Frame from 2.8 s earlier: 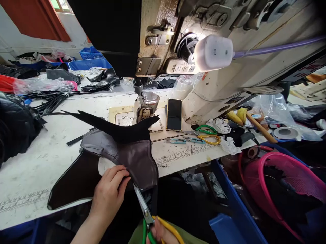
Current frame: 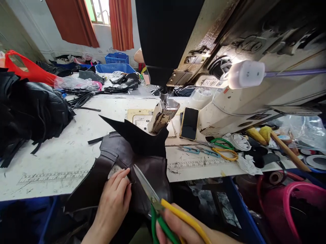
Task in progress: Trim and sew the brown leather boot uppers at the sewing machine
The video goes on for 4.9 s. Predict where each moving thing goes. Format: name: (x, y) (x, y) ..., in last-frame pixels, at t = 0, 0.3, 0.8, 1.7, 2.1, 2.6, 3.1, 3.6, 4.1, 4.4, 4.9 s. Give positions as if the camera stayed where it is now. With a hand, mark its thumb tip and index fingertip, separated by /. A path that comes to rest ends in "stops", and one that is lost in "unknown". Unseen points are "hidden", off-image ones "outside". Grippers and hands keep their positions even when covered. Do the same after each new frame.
large scissors with green and yellow handles: hidden (150, 209) (149, 205) (151, 197) (147, 198) (143, 190) (143, 185) (142, 185) (139, 188) (140, 186) (138, 183)
brown leather boot upper with black lining: (128, 165) (128, 162) (128, 160) (126, 157) stops
left hand: (128, 184)/(132, 184) (127, 184)/(131, 186) (129, 186)/(134, 188) (128, 185)/(132, 188) (129, 188)/(132, 189) (128, 189)/(132, 190) (125, 187)/(128, 191) (118, 183)/(120, 189) (119, 183)/(122, 190) (119, 183)/(121, 191) (117, 188)/(120, 196)

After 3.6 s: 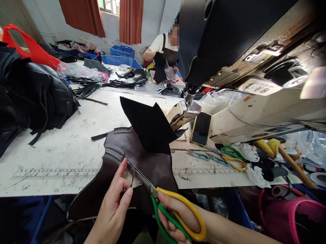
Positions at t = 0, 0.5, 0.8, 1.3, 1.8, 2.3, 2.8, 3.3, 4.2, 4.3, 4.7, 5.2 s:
large scissors with green and yellow handles: (153, 190) (151, 194) (151, 192) (150, 189) (148, 187) (143, 186) hidden hidden (143, 192) (141, 189) (142, 187) (138, 184)
brown leather boot upper with black lining: (135, 156) (135, 156) (135, 155) (135, 157) (137, 159) (137, 161) (134, 182) (139, 176) (147, 167) (146, 166) (146, 165) (146, 164)
left hand: (129, 187)/(131, 195) (130, 188)/(132, 196) (130, 188)/(131, 197) (128, 194)/(131, 202) (129, 201)/(132, 210) (126, 200)/(129, 206) (123, 183)/(125, 176) unknown
right hand: (156, 189)/(165, 227) (153, 198)/(161, 229) (154, 199)/(163, 231) (154, 190)/(162, 226) (154, 186)/(160, 223) (148, 183)/(154, 221) (141, 184)/(144, 221) unknown

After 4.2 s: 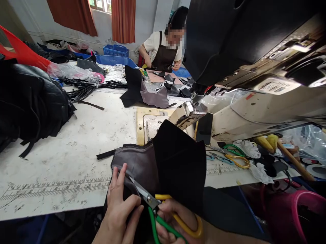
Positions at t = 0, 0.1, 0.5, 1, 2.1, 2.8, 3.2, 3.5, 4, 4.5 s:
large scissors with green and yellow handles: (151, 201) (149, 199) (151, 197) (146, 194) (159, 195) (169, 192) (162, 201) (159, 203) outside (191, 166)
brown leather boot upper with black lining: (154, 173) (153, 173) (153, 171) (153, 170) (142, 186) (144, 184) (145, 183) (145, 185) (142, 183) (136, 184)
left hand: (137, 204)/(139, 210) (135, 205)/(138, 214) (131, 208)/(134, 218) (112, 201)/(112, 197) (116, 238)/(100, 190) (124, 243)/(102, 192) (139, 241)/(100, 189) outside/(102, 190) (118, 220)/(95, 181) (98, 206)/(88, 184)
right hand: (162, 204)/(166, 236) (161, 202)/(163, 232) (161, 197)/(166, 229) (156, 193)/(164, 228) (176, 193)/(176, 194) (186, 188)/(185, 190) (180, 191)/(178, 196) (177, 193)/(177, 197) (184, 217)/(188, 220) (180, 178)/(183, 160)

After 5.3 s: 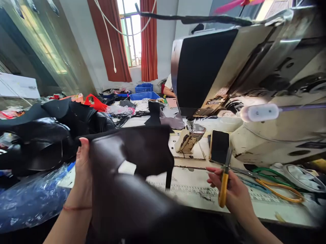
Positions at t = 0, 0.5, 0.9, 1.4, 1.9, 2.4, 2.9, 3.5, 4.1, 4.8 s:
large scissors with green and yellow handles: (225, 171) (177, 221) (159, 187) (159, 191) (156, 191) (156, 192) (148, 210) (142, 209) (145, 211) (144, 214)
brown leather boot upper with black lining: (135, 172) (126, 164) (125, 164) (124, 162) (124, 161) (124, 161) (123, 165) stops
right hand: (209, 174)/(215, 174) (183, 236)/outside (168, 193)/(169, 191) (169, 183)/(172, 188) (166, 182)/(169, 187) (168, 187)/(171, 192) (149, 211)/(167, 239) (143, 208)/(159, 234) (152, 200)/(159, 233) (150, 205)/(160, 242)

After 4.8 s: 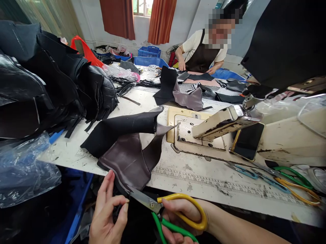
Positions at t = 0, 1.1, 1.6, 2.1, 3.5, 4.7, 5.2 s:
large scissors with green and yellow handles: (155, 206) (144, 205) (144, 212) (141, 206) (143, 206) (125, 202) (122, 201)
brown leather boot upper with black lining: (127, 148) (129, 146) (130, 149) (131, 153) (130, 159) stops
left hand: (124, 203)/(128, 205) (129, 215)/(133, 225) (123, 192)/(123, 194) (124, 203)/(123, 210) (107, 197)/(108, 201) (108, 207)/(105, 217) (94, 211)/(93, 215)
right hand: (163, 197)/(174, 240) (150, 193)/(154, 241) (151, 206)/outside (146, 196)/(149, 243) (146, 198)/outside (133, 192)/(138, 236) (129, 193)/(133, 233)

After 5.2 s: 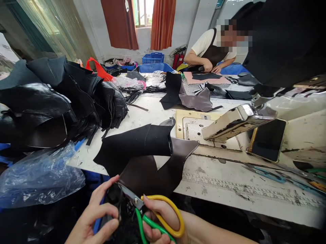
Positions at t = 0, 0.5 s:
left hand: (115, 209)/(115, 213) (117, 187)/(111, 184)
right hand: (144, 195)/(150, 232) (148, 192)/(154, 241)

